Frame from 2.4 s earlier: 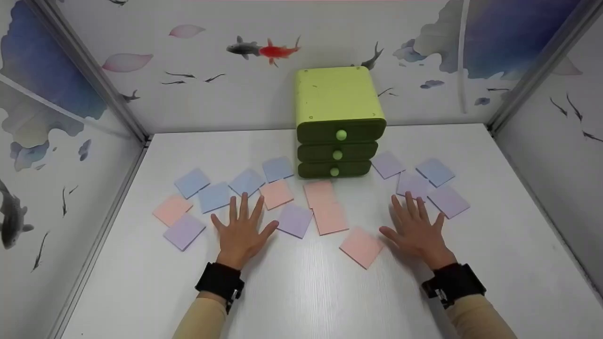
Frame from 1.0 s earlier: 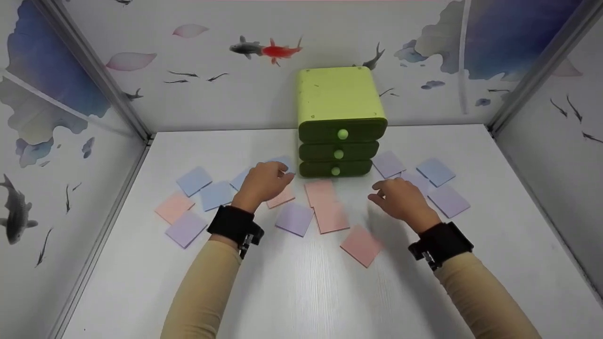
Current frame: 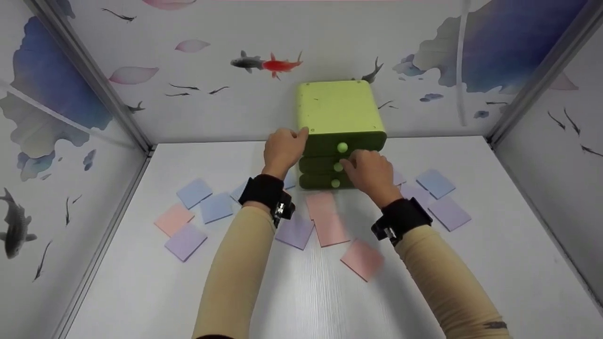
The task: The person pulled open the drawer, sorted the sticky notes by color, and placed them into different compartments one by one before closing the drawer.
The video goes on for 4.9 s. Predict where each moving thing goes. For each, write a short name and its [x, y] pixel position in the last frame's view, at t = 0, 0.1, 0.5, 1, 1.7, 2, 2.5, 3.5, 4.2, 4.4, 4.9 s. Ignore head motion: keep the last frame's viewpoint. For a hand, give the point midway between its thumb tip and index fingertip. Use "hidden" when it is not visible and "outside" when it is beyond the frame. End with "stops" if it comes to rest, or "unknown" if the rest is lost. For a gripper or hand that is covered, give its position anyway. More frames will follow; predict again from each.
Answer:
dark green drawer with round knob: [342, 143] [342, 143] [343, 142] [343, 142] [344, 148] [344, 153] [344, 161] [347, 166] stops
right hand: [351, 168] [349, 165] [347, 157] [347, 158] [349, 168] [351, 174] [353, 186] [358, 199] [357, 205] [364, 213] [382, 216]

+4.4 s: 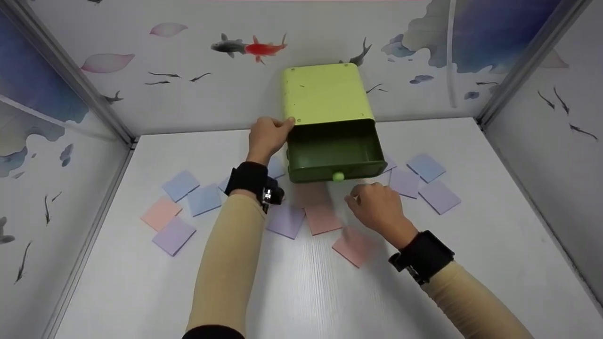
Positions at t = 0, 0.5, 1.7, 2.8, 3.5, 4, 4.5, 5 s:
purple sticky note pad: [404, 183] [404, 183] [402, 182] [396, 189] [393, 194] [393, 195] [399, 195] [407, 184]
right hand: [353, 200] [373, 202] [403, 181] [399, 193] [400, 191] [400, 183] [404, 181] [412, 169]

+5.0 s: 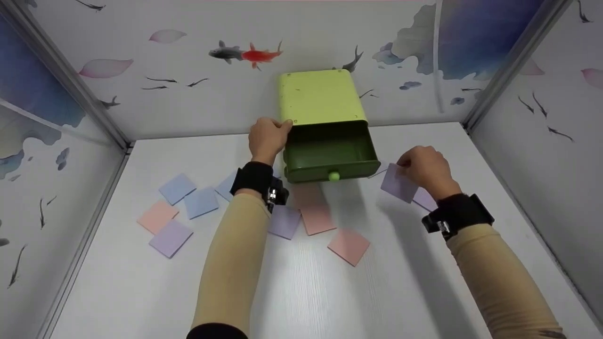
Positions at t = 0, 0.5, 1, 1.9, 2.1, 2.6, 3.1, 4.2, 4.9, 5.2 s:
purple sticky note pad: [399, 183] [399, 147] [371, 131] [352, 154] [351, 153] [348, 154] stops
right hand: [403, 168] [407, 133] [378, 119] [352, 149] [351, 146] [351, 146] [357, 147] [398, 151] [418, 186] [425, 194]

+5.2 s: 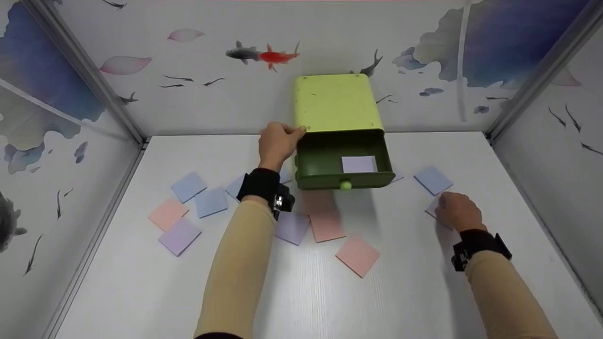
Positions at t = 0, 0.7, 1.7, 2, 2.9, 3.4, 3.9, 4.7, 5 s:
purple sticky note pad: [441, 210] [441, 217] [440, 224] [437, 226] [422, 205] [423, 191] [420, 172] [399, 147] [368, 149]
right hand: [441, 206] [442, 214] [444, 213] [439, 212] [422, 188] [422, 174] [419, 156] [396, 129] [367, 134]

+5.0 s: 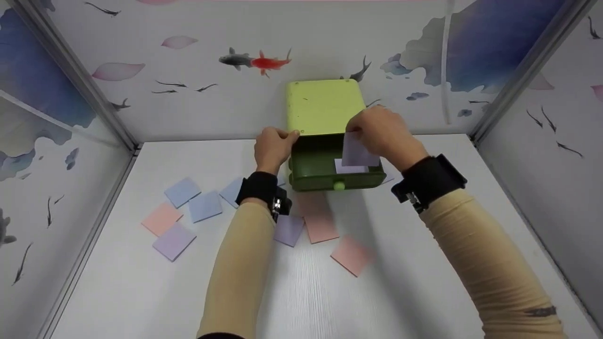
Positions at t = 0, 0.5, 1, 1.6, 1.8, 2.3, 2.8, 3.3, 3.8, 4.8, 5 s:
purple sticky note pad: [360, 150] [351, 159] [356, 163] stops
purple sticky note pad: [388, 177] [388, 177] [388, 177] [388, 177] [388, 177] [388, 177] [388, 177] [388, 177] [388, 177] [382, 186] [381, 188]
right hand: [358, 135] [347, 150] [355, 157] [355, 158] [355, 158] [361, 151] [383, 143] [397, 159] [393, 183] [383, 190] [386, 191]

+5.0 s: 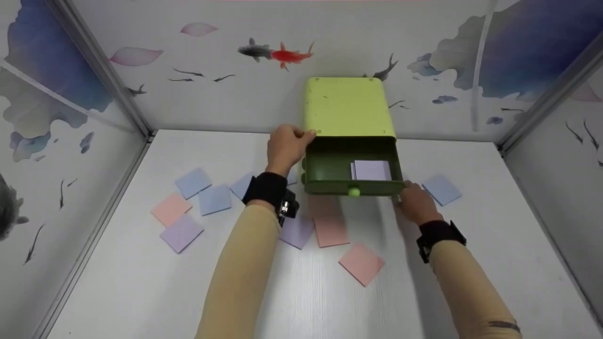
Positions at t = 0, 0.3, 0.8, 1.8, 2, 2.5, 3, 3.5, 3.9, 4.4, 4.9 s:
purple sticky note pad: [398, 196] [396, 198] [395, 200] [398, 205] [400, 207] [404, 210] [408, 208] [417, 195] [423, 180] [423, 149] [398, 145]
right hand: [402, 199] [397, 198] [395, 199] [395, 204] [401, 206] [412, 201] [414, 195] [423, 180] [429, 165] [430, 135] [408, 130]

